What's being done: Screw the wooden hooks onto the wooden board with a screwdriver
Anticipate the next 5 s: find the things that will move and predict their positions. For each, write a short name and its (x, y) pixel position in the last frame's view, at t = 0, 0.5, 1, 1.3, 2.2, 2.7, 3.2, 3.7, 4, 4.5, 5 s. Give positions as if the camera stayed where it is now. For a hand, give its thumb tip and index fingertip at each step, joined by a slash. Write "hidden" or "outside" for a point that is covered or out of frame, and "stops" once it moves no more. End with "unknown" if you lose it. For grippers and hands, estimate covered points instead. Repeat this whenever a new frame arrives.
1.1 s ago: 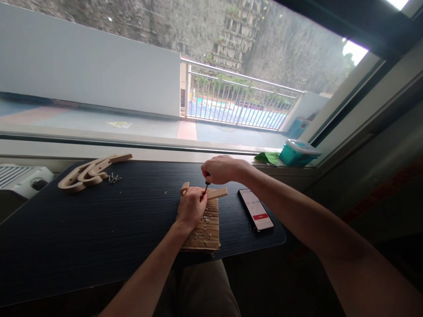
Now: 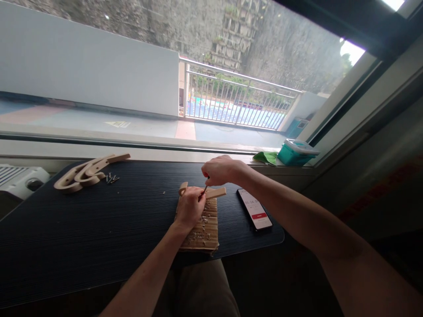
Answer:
curved wooden hook: (207, 194) (206, 194) (200, 194) stops
left hand: (204, 193)/(207, 194) (202, 199)/(205, 191) (193, 199)/(189, 181) (191, 197)/(188, 184) stops

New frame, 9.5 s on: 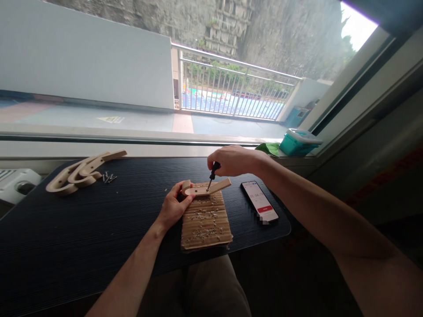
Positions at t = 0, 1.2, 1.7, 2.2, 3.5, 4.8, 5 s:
left hand: (194, 194)/(192, 185) (194, 194)/(192, 185) (194, 194)/(192, 185) (194, 194)/(192, 185) (208, 191)/(203, 196) stops
right hand: (217, 173)/(211, 171) (211, 176)/(207, 179) (217, 177)/(214, 176) (218, 176)/(213, 178) (216, 176)/(210, 176) (212, 170)/(215, 173) (210, 169)/(212, 170)

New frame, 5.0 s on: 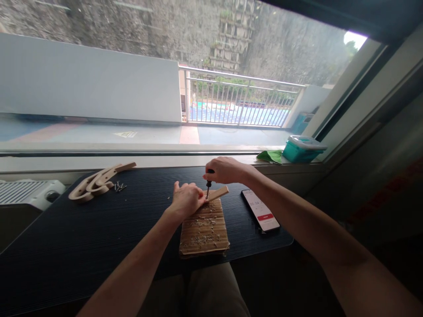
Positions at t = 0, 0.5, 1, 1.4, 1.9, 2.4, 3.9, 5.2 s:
black-handled screwdriver: (209, 182) (210, 182) (211, 183) (211, 184) (210, 184) (210, 183) (227, 184) (182, 190)
curved wooden hook: (208, 197) (208, 197) (207, 197) (207, 196) (207, 197) (207, 196) (203, 199) (168, 195)
wooden board: (204, 226) (204, 226) (204, 226) (204, 226) (204, 226) (204, 226) (204, 226) (183, 224)
left hand: (207, 197)/(202, 201) (207, 198)/(202, 201) (207, 198)/(202, 202) (206, 198)/(202, 201) (207, 197)/(201, 201) (206, 198)/(202, 201) (197, 203)/(193, 191) (166, 204)/(156, 196)
right hand: (206, 177)/(209, 178) (207, 175)/(213, 180) (208, 180)/(216, 183) (210, 180)/(211, 182) (213, 182)/(211, 181) (212, 181)/(210, 180) (228, 178)/(230, 180) (183, 197)/(178, 195)

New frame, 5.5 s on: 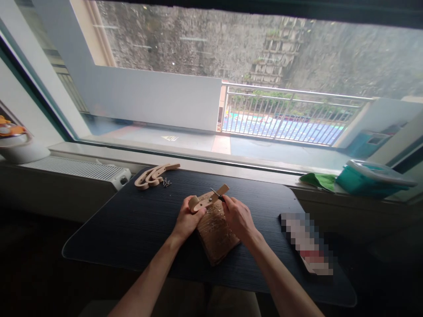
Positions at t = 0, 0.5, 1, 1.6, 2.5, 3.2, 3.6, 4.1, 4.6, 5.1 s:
black-handled screwdriver: (219, 196) (219, 199) (232, 199) (228, 198) (224, 196) stops
curved wooden hook: (207, 200) (207, 200) (216, 207) (215, 206) (219, 206) (222, 206) stops
left hand: (205, 207)/(196, 198) (206, 207)/(197, 197) (214, 213)/(207, 192) (213, 212)/(210, 201) (214, 209)/(215, 206) (218, 207)/(217, 208) stops
right hand: (221, 205)/(217, 203) (220, 206)/(217, 207) (236, 199)/(230, 198) (231, 197)/(228, 198) (228, 194)/(225, 194) (231, 192)/(227, 195) (227, 192)/(226, 191) (229, 190)/(227, 192) (231, 189)/(225, 191) (226, 192)/(223, 191)

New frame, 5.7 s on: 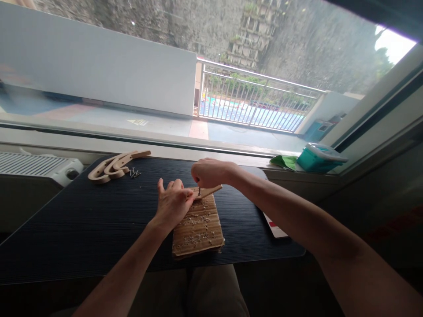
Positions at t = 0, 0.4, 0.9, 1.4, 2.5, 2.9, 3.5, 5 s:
black-handled screwdriver: (200, 187) (201, 184) (202, 181) (202, 181) (203, 180) (203, 180) (201, 180) (205, 179)
right hand: (203, 182)/(202, 186) (196, 186)/(193, 189) (206, 181)/(200, 182) (204, 184)/(199, 177) (205, 176)/(204, 178) (208, 177)/(202, 178) (206, 179)/(199, 179) (210, 176)/(203, 176)

